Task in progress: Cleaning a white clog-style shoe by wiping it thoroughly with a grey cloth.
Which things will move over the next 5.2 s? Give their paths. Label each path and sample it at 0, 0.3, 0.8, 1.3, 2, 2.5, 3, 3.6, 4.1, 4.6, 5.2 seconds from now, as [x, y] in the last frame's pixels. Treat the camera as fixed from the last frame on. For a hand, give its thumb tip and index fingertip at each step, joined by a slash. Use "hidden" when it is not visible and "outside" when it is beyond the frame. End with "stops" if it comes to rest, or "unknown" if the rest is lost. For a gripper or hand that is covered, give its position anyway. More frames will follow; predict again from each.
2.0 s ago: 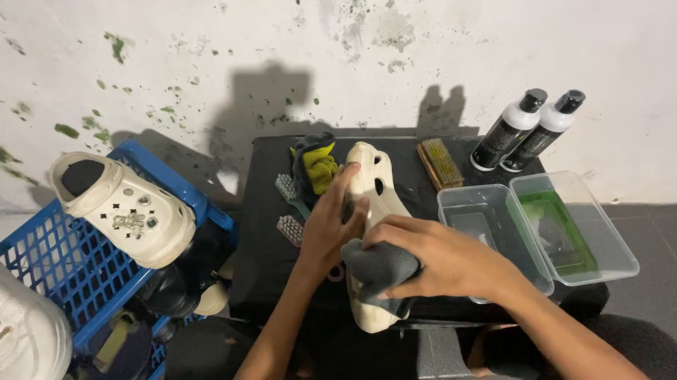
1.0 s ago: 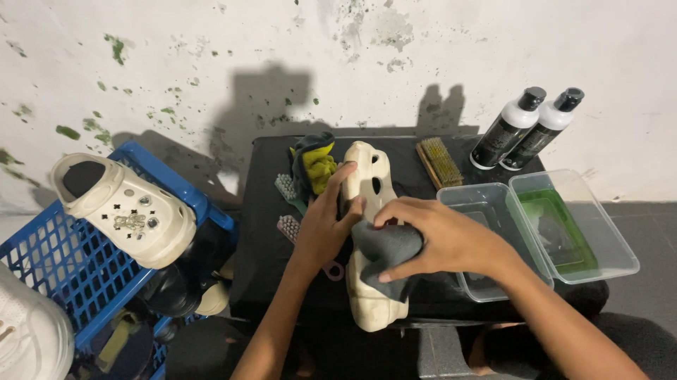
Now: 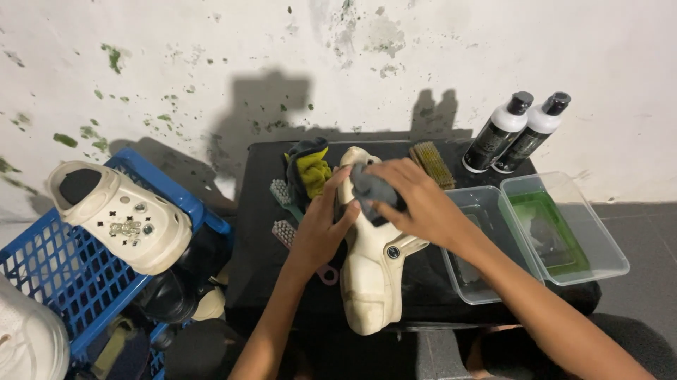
grey cloth: [374, 193] [376, 196] [377, 199] [374, 175] [381, 236] [378, 256] [375, 259] [380, 259] [381, 231] [382, 188] [377, 188]
left hand: [360, 208]/[356, 170] [357, 220]/[362, 193] [354, 202]/[340, 161] [359, 203]/[348, 162] [362, 201]/[351, 161] [361, 203]/[350, 170] [361, 205]/[351, 170] [358, 202]/[354, 167] [360, 209]/[357, 166] [359, 201]/[359, 163] [354, 204]/[354, 171]
right hand: [374, 205]/[367, 173] [373, 206]/[368, 176] [369, 210]/[361, 180] [364, 179]/[363, 149] [372, 260]/[359, 207] [372, 282]/[359, 236] [374, 287]/[354, 241] [387, 282]/[354, 241] [383, 253]/[367, 213] [380, 208]/[381, 164] [372, 207]/[372, 165]

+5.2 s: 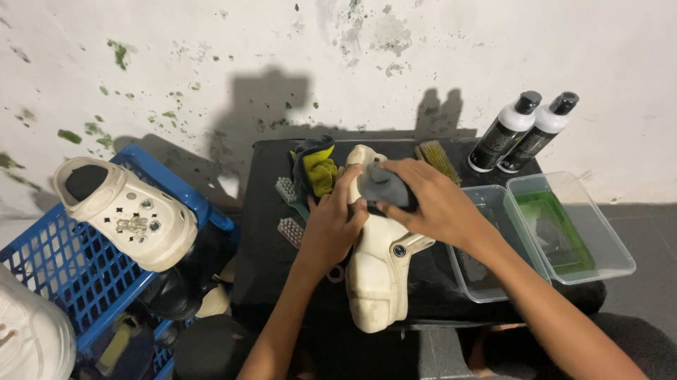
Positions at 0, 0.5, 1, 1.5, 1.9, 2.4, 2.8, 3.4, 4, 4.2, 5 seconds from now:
grey cloth: [385, 187] [373, 167] [382, 156] [380, 182] [376, 177] [367, 172] [374, 170] [386, 195] [393, 229] [388, 209] [390, 219]
left hand: [362, 203]/[362, 170] [359, 209]/[366, 190] [364, 209]/[353, 170] [364, 208]/[343, 165] stops
right hand: [381, 206]/[381, 164] [361, 176]/[358, 142] [373, 174]/[374, 126] [375, 194]/[362, 162] [370, 193]/[360, 154] [362, 179]/[358, 136] [362, 179]/[361, 133] [376, 210]/[368, 167] [392, 260]/[371, 193] [385, 239]/[380, 177] [389, 245]/[376, 194]

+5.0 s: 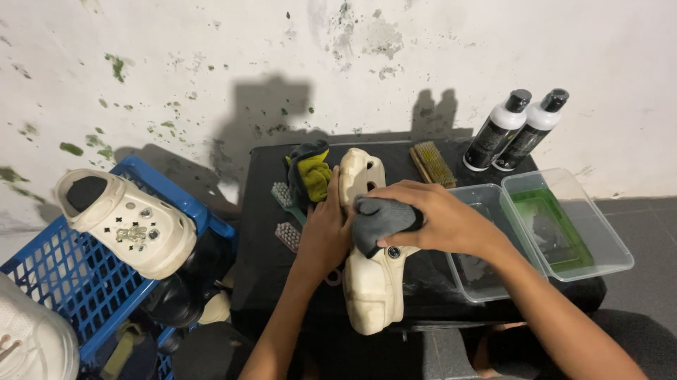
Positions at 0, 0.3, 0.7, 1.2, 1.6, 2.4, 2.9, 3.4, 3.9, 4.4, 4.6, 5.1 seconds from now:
grey cloth: [382, 221] [378, 231] [375, 250] [378, 205] [377, 177] [373, 157] [375, 177] [372, 187] [369, 173] [380, 196] [371, 168] [371, 171]
left hand: [355, 208]/[339, 168] [360, 207]/[337, 166] [361, 204]/[341, 164] [355, 208]/[342, 161] [355, 212]/[341, 169] [358, 209]/[342, 167] [363, 207]/[353, 165] [361, 211]/[344, 163] [360, 206]/[343, 164] [360, 207]/[344, 163] [358, 207]/[349, 168] [362, 205]/[346, 163]
right hand: [382, 246]/[368, 195] [386, 250]/[361, 208] [383, 268]/[354, 225] [392, 222]/[372, 183] [381, 191]/[369, 147] [371, 170]/[375, 133] [375, 193]/[368, 157] [361, 209]/[356, 166] [364, 190]/[355, 151] [381, 212]/[365, 174] [373, 183]/[367, 144] [373, 182]/[360, 148]

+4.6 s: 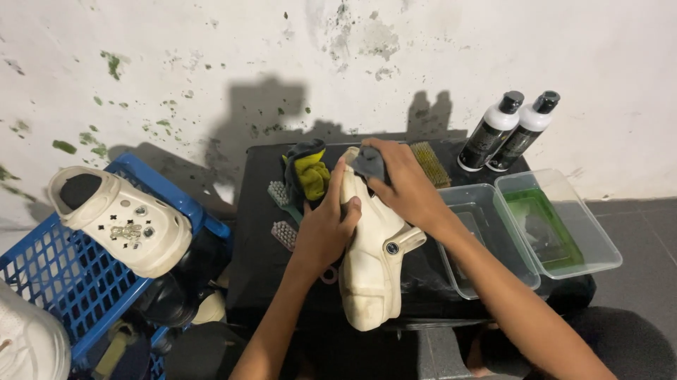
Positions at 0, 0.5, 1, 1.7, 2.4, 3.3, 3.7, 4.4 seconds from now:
grey cloth: [368, 165] [368, 167] [371, 165] [368, 156] [378, 215] [376, 257] [383, 206] [375, 189]
left hand: [355, 203]/[346, 165] [359, 201]/[343, 160] [360, 201]/[344, 157] [358, 203]/[340, 157] [355, 202]/[343, 158] [360, 195]/[343, 154] [361, 197]/[342, 159] [349, 200]/[327, 157]
right hand: [370, 180]/[364, 141] [369, 179]/[357, 145] [370, 177]/[357, 144] [359, 169]/[355, 138] [376, 229]/[356, 199] [371, 266]/[348, 249] [380, 229]/[370, 185] [371, 209]/[363, 188]

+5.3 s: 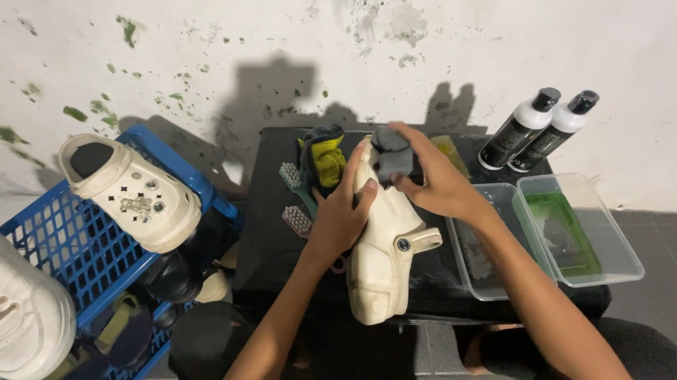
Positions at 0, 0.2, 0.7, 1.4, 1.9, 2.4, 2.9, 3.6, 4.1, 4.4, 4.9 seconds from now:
white clog shoe: [382, 230] [381, 230] [382, 232] [380, 232] [364, 228] [360, 228] [362, 227] [359, 229] [357, 228] [368, 231] [368, 232]
grey cloth: [394, 155] [390, 161] [380, 152] [410, 200] [407, 189] [409, 187] [411, 186] [411, 190] [409, 185] [417, 181] [415, 175]
left hand: [378, 184]/[364, 143] [377, 181]/[365, 139] [373, 187]/[361, 147] [382, 185]/[368, 141] [353, 183]/[343, 146] [348, 181]/[340, 145] [348, 181]/[340, 144] [346, 185]/[335, 151] [379, 199]/[327, 149] [384, 192]/[332, 166] [371, 194]/[323, 177]
right hand: [391, 173]/[387, 119] [386, 179]/[372, 135] [364, 155]/[369, 140] [401, 220]/[392, 177] [394, 219]/[393, 161] [390, 212]/[399, 156] [389, 213]/[401, 159] [391, 195]/[403, 171] [388, 199]/[397, 166] [401, 193]/[408, 153] [398, 188]/[412, 149]

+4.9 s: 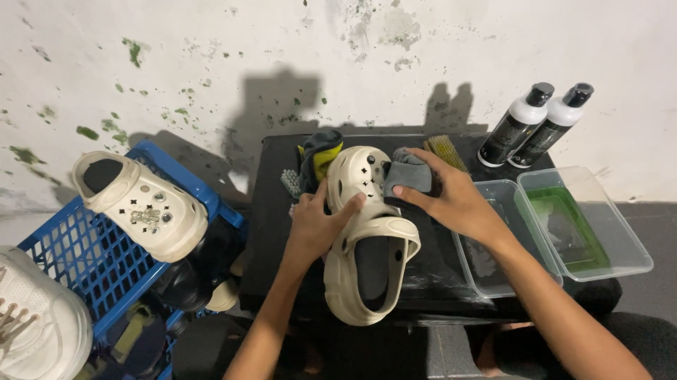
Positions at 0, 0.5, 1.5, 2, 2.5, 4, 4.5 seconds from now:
grey cloth: [408, 175] [389, 173] [377, 182] [367, 188] [397, 197] [440, 159] [420, 169]
left hand: [366, 196]/[321, 182] [359, 198]/[332, 185] [356, 226]/[340, 174] [351, 224]/[331, 170] [354, 222]/[340, 181] [341, 217]/[349, 185] [336, 209]/[354, 182]
right hand: [391, 189]/[405, 150] [383, 193]/[382, 144] [385, 188]/[354, 168] [366, 167]/[347, 188] [414, 217]/[376, 176] [442, 176]/[427, 134] [421, 186]/[408, 144]

